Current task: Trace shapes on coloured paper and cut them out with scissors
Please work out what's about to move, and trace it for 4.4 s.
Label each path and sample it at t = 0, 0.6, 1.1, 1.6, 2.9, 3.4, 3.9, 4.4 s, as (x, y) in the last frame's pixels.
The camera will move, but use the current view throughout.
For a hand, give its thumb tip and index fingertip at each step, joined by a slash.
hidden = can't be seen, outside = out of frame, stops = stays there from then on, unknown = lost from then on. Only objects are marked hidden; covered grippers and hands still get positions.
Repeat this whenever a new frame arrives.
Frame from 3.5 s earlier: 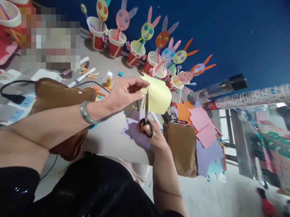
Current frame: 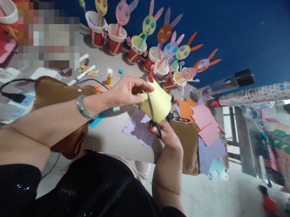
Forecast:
black-handled scissors: (153, 118) (153, 119) (153, 119) (154, 119) (152, 120) (153, 126) (163, 110) (181, 110)
yellow paper sheet: (159, 101) (159, 104) (159, 105) (161, 106) (157, 109) (141, 107) (149, 105) (169, 100)
small yellow paper cutout: hidden hidden hidden hidden (143, 103) (141, 95) (145, 99) (134, 116)
left hand: (144, 100)/(152, 92) (142, 102)/(153, 95) (141, 103)/(153, 96) (141, 103)/(153, 96) (140, 106)/(153, 100) (141, 98)/(141, 100) (144, 100)/(145, 98) (132, 112)/(136, 113)
right hand: (151, 128)/(154, 133) (152, 130)/(155, 134) (153, 131)/(156, 134) (154, 131)/(157, 133) (148, 130)/(157, 131) (150, 138)/(163, 136) (148, 115)/(159, 120) (166, 110)/(174, 118)

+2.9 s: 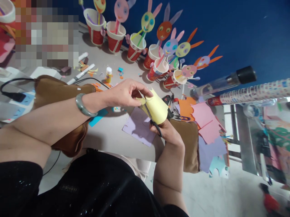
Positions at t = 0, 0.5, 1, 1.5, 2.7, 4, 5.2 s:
black-handled scissors: (152, 119) (153, 124) (163, 109) (181, 109) (180, 108) (182, 110) (150, 112)
yellow paper sheet: (156, 107) (141, 105) (148, 104) (169, 98) (168, 99) (155, 95) (151, 83)
small yellow paper cutout: (142, 101) (141, 94) (144, 98) (134, 115) (121, 116) stops
left hand: (140, 104)/(152, 98) (141, 97)/(140, 99) (144, 98)/(145, 96) (132, 111)/(136, 111) (134, 101)/(134, 100) (147, 100)/(139, 97) (152, 98)/(151, 96)
right hand: (147, 128)/(157, 129) (150, 136)/(163, 134) (148, 113)/(158, 118) (165, 108)/(174, 117) (166, 106)/(173, 116) (164, 109)/(170, 115) (144, 122)/(142, 123)

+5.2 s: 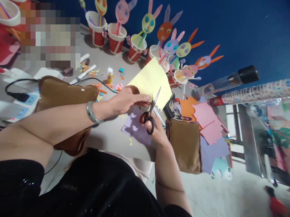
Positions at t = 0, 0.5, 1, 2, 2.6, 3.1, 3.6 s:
yellow paper sheet: (152, 83) (152, 84) (154, 84) (154, 83) (157, 84) (157, 85) (159, 86)
left hand: (152, 98)/(151, 96) (154, 100)/(151, 98) (154, 99)/(151, 99) (152, 99)/(151, 99) (154, 99)/(148, 98) (153, 98)/(143, 94) (153, 97)/(142, 90)

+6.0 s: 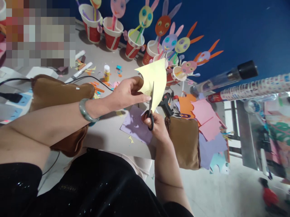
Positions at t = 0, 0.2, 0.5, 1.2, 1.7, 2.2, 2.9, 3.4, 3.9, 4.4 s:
black-handled scissors: (150, 110) (149, 109) (147, 110) (164, 119) (148, 114) (149, 114) stops
yellow paper sheet: hidden hidden (148, 79) (144, 78) (153, 80) (157, 83) (156, 84) (155, 85) (156, 87) (158, 88)
right hand: (145, 119)/(146, 122) (143, 119)/(145, 122) (143, 121)/(144, 123) (171, 141)/(159, 136) (148, 126)/(147, 128) (148, 124)/(145, 126) (147, 121)/(145, 127) (147, 120)/(145, 127) stops

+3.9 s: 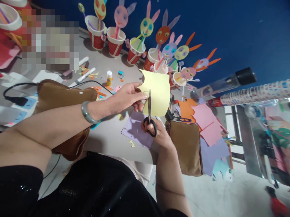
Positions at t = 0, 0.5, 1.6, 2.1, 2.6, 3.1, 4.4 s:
yellow paper sheet: (157, 92) (159, 94) (155, 95) (157, 93) (159, 93) (159, 93) (163, 98)
left hand: (150, 96)/(147, 93) (149, 95)/(149, 87) (150, 95)/(147, 93) (146, 95)/(144, 95) (146, 94)/(145, 96) (146, 93)/(144, 95) (146, 93)/(142, 93)

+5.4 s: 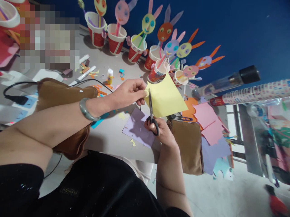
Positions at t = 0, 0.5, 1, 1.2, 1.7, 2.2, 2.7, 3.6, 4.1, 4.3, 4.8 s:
yellow paper sheet: (165, 98) (165, 98) (165, 98) (165, 98) (165, 96) (155, 97) (157, 103) (156, 105) (153, 106) stops
left hand: (148, 93)/(144, 93) (147, 92)/(145, 93) (148, 93)/(144, 94) (148, 92)/(145, 95) (150, 92)/(146, 94) (142, 89)/(140, 91) (144, 94)/(140, 95) (143, 98)/(139, 100) (143, 100)/(140, 102) (143, 102)/(139, 103) (142, 103)/(140, 105)
right hand: (149, 124)/(152, 130) (150, 124)/(152, 129) (149, 125)/(152, 130) (149, 125)/(153, 130) (149, 124)/(149, 130) (148, 129)/(149, 131) (149, 127)/(149, 131) (147, 128)/(154, 131) (148, 127)/(161, 130) stops

